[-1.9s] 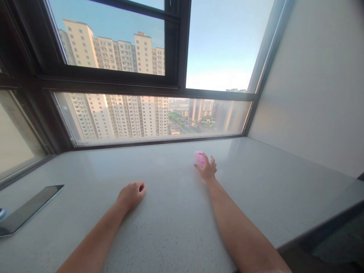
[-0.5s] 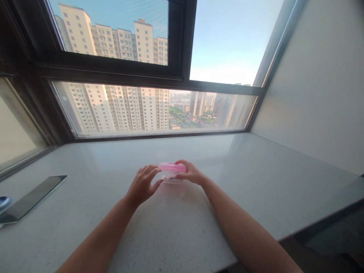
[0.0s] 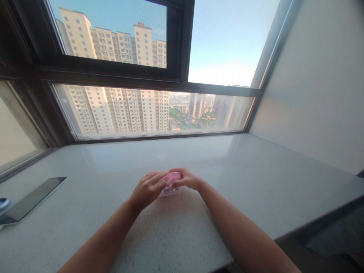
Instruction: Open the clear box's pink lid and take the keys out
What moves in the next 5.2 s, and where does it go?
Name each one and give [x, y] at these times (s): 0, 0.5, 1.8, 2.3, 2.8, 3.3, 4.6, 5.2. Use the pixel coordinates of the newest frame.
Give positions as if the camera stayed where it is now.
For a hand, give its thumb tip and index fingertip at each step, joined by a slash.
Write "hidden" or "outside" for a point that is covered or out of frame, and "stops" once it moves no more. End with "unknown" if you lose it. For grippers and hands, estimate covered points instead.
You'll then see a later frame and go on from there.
clear plastic box with pink handle: [170, 186] [170, 187] [162, 188] stops
pink oval lid: [172, 178] [172, 180] [162, 182] [162, 184] [163, 181] [167, 177] [160, 169] [133, 183]
bunch of keys: [170, 190] [169, 192] hidden hidden hidden [157, 190] [162, 188] [162, 188]
left hand: [165, 186]/[170, 181] [166, 186]/[171, 181] [149, 167]/[152, 172] [149, 169]/[152, 175] [148, 169]/[151, 174] [149, 169]/[150, 176] [147, 173]/[150, 164] unknown
right hand: [174, 187]/[168, 177] [173, 190]/[166, 178] [174, 174]/[174, 169] [174, 176]/[176, 179] [175, 170]/[174, 173] [174, 168]/[175, 159] [173, 169]/[175, 168] [172, 172]/[175, 167]

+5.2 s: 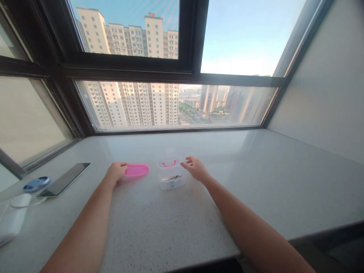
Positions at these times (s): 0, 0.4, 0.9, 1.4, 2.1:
clear plastic box with pink handle: [171, 178] [171, 178] [174, 170] [168, 168] [166, 162]
pink oval lid: [142, 173] [133, 178] stops
bunch of keys: [172, 178] [172, 178] [175, 172] [170, 169] [167, 164]
right hand: [182, 163]/[185, 160] [179, 168]/[178, 173] [181, 161]/[178, 164] [180, 161]/[183, 155] [173, 163]/[172, 158]

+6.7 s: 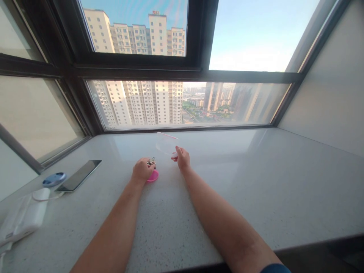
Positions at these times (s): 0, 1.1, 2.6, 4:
left hand: [153, 164]/[152, 159] [141, 154]/[142, 151] [142, 159]/[136, 166] [188, 176]/[178, 180]
right hand: [177, 147]/[175, 149] [168, 157]/[173, 149] [185, 155]/[186, 155] [198, 164]/[203, 172]

